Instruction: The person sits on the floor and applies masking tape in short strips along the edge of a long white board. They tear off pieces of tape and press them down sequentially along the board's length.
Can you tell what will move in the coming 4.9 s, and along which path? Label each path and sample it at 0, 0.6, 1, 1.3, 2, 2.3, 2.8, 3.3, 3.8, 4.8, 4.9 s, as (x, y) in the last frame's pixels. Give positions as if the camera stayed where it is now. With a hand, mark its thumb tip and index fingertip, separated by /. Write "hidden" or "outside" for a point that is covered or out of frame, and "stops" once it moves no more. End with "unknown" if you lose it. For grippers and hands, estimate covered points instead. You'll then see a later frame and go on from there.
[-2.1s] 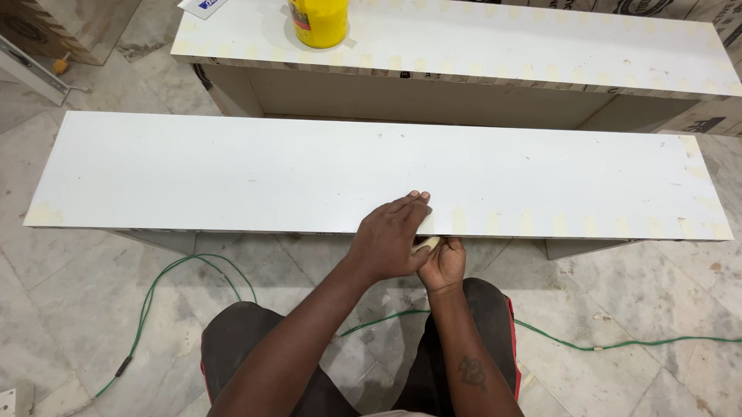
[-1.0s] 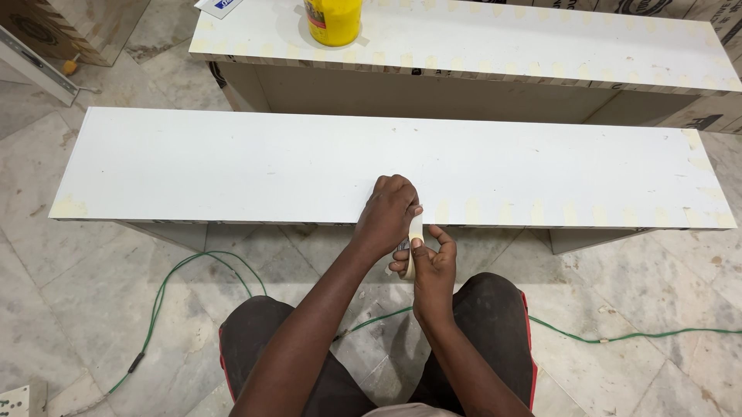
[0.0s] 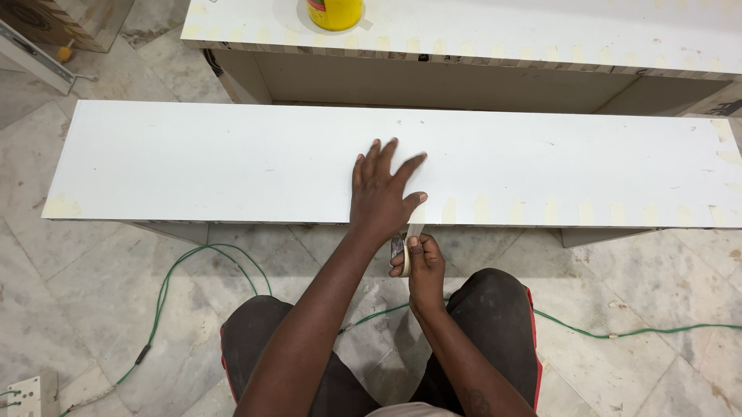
roll of masking tape: (403, 255) hidden hidden hidden (384, 281) (382, 276) (375, 264) (375, 264) (380, 254) (390, 238) (390, 240)
left hand: (424, 198)/(421, 158) (415, 208)/(416, 199) (419, 205)/(413, 203) (413, 202)/(411, 198) (393, 252)/(383, 239) (389, 249)/(379, 249) (381, 208)/(378, 208) (388, 210)/(378, 183) (398, 241)/(383, 200) (373, 203)/(375, 201) (367, 220)/(373, 198)
right hand: (414, 238)/(403, 242) (421, 209)/(421, 201) (415, 192)/(402, 194) (429, 208)/(418, 201) (383, 278)/(384, 250) (382, 272)/(396, 236) (378, 251)/(384, 233) (380, 249)/(377, 238) (394, 237)/(385, 238) (407, 205)/(395, 201) (413, 213)/(397, 204)

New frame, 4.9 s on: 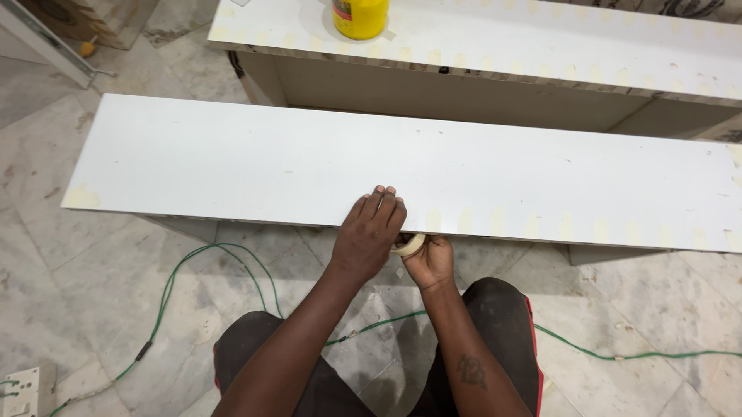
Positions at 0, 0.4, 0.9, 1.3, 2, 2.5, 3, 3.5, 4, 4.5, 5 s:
roll of masking tape: (408, 244) (398, 242) (370, 275) (371, 281) (352, 268) (351, 267) hidden hidden hidden (368, 235) (368, 229)
left hand: (389, 223)/(396, 202) (390, 252)/(392, 211) (371, 275)/(363, 274) (367, 262)/(361, 262) (359, 208)/(354, 209) (367, 210)/(357, 184) (366, 251)/(367, 208) (363, 214)/(361, 217) (355, 211)/(357, 216) (357, 251)/(365, 206) (367, 252)/(372, 202)
right hand: (432, 218)/(417, 209) (419, 222)/(406, 210) (376, 277)/(373, 244) (369, 284)/(373, 244) (355, 246)/(363, 234) (357, 246)/(349, 248) (372, 240)/(375, 221) (387, 214)/(383, 210) (391, 209)/(385, 209) (397, 201)/(380, 195) (406, 202)/(393, 198)

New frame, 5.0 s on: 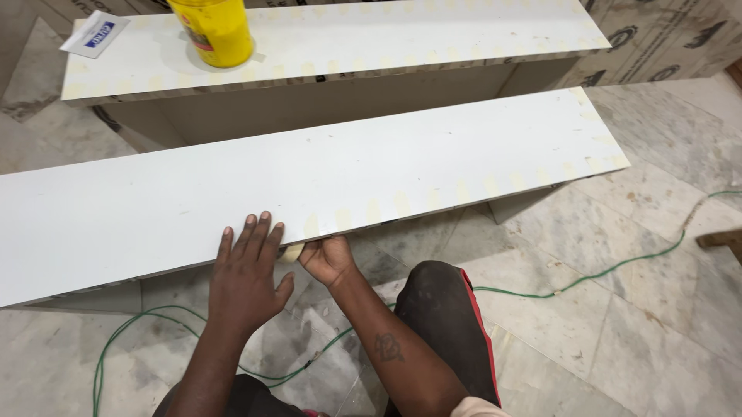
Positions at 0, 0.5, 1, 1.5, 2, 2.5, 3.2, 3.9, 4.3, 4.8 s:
roll of masking tape: (292, 251) (396, 226) (512, 200) (554, 191) (611, 209) (545, 240) (396, 311) (387, 308) (380, 306) (383, 300)
long white board with side panels: (308, 186) (308, 186) (340, 183) (375, 185) (411, 192) (386, 214) (390, 207) stops
left hand: (290, 275)/(279, 225) (265, 268)/(253, 261) (252, 245)/(250, 249) (303, 241)/(301, 247) (383, 252)/(390, 259) (398, 280)/(397, 274) (393, 290)/(385, 290) (372, 246)/(369, 251) (370, 245)/(366, 248) (373, 242)/(368, 243)
right hand: (322, 215)/(308, 215) (423, 206)/(410, 196) (541, 176)/(533, 171) (577, 169)/(575, 165) (610, 179)/(600, 169) unknown

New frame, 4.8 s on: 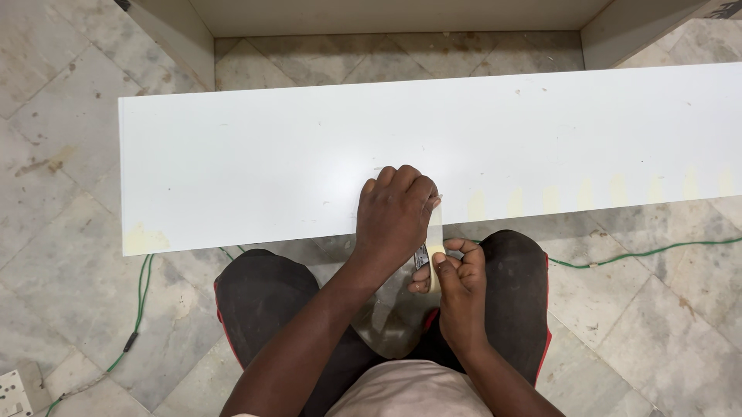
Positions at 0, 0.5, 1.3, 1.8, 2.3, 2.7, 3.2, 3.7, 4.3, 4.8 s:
roll of masking tape: (431, 265) (417, 263) hidden hidden (409, 303) (401, 306) (399, 288) (399, 280) hidden hidden
left hand: (434, 199)/(429, 199) (437, 196)/(430, 167) (439, 214)/(430, 209) (443, 214)/(433, 213) (419, 283)/(408, 250) (405, 278)/(392, 277) (407, 221)/(395, 223) (411, 222)/(401, 192) (401, 255)/(394, 218) (390, 218)/(390, 235)
right hand: (440, 255)/(444, 244) (425, 242)/(415, 243) (436, 199)/(436, 189) (406, 192)/(408, 179) (408, 305)/(407, 267) (404, 311)/(425, 258) (403, 274)/(402, 251) (401, 266)/(398, 249) (396, 239)/(388, 228) (406, 208)/(405, 199)

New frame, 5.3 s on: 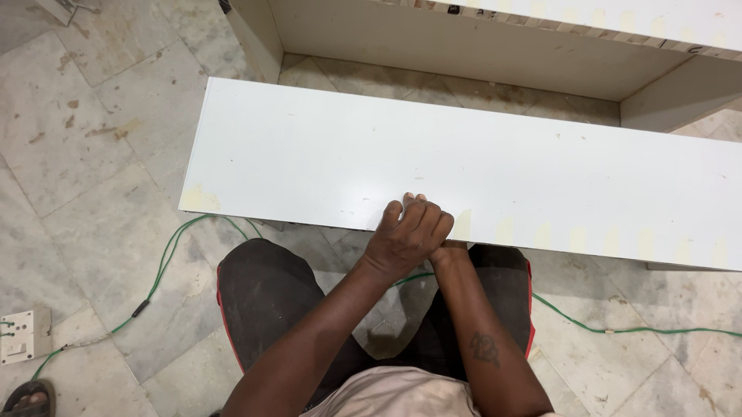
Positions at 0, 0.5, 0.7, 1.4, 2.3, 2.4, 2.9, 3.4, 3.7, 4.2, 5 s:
roll of masking tape: hidden (435, 244) (426, 255) (395, 295) (386, 287) (377, 284) (388, 229) (370, 211) (374, 211) (364, 195) (394, 282)
left hand: (431, 214)/(429, 225) (424, 248)/(429, 214) (426, 258)/(428, 219) (312, 231)/(309, 210) (216, 224)/(194, 190) (213, 223)/(193, 190) (211, 221)/(198, 192) (209, 223)/(198, 196) (212, 225)/(199, 199) (212, 218)/(179, 196) (394, 253)/(390, 252)
right hand: (419, 201)/(413, 204) (468, 211)/(446, 201) (463, 210)/(443, 202) (390, 300)/(389, 275) (365, 309)/(374, 273) (356, 307)/(363, 271) (350, 255)/(360, 218) (336, 246)/(344, 205) (340, 247)/(349, 208) (335, 239)/(343, 175) (380, 293)/(418, 242)

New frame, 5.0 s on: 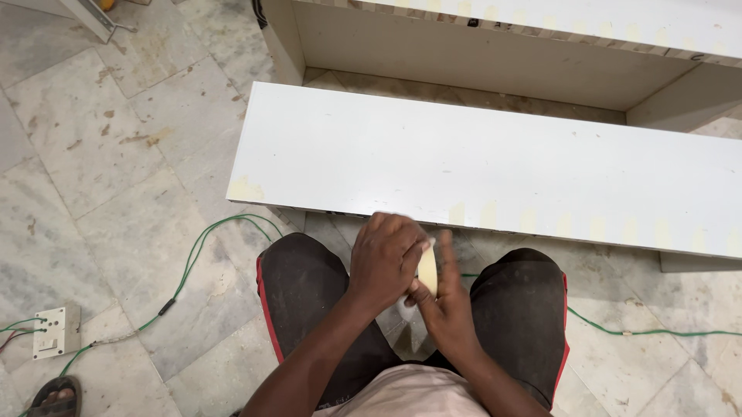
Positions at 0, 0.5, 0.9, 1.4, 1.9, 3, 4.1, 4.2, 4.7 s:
roll of masking tape: (424, 270) (421, 274) (420, 272) (416, 270) (415, 268) hidden hidden hidden (408, 270)
left hand: (424, 242)/(420, 242) (435, 208)/(430, 207) (436, 206)/(430, 204) (433, 203)/(429, 201) (429, 200)/(425, 199) (431, 228)/(434, 194) (431, 199)/(424, 200) (428, 198)/(423, 198) (420, 221)/(430, 201)
right hand: (411, 281)/(445, 233) (427, 261)/(426, 244) (428, 252)/(422, 249) (428, 240)/(422, 249) (426, 238)/(421, 249) (422, 237)/(415, 233) (441, 191)/(429, 191) (449, 194)/(436, 192) (412, 255)/(412, 234)

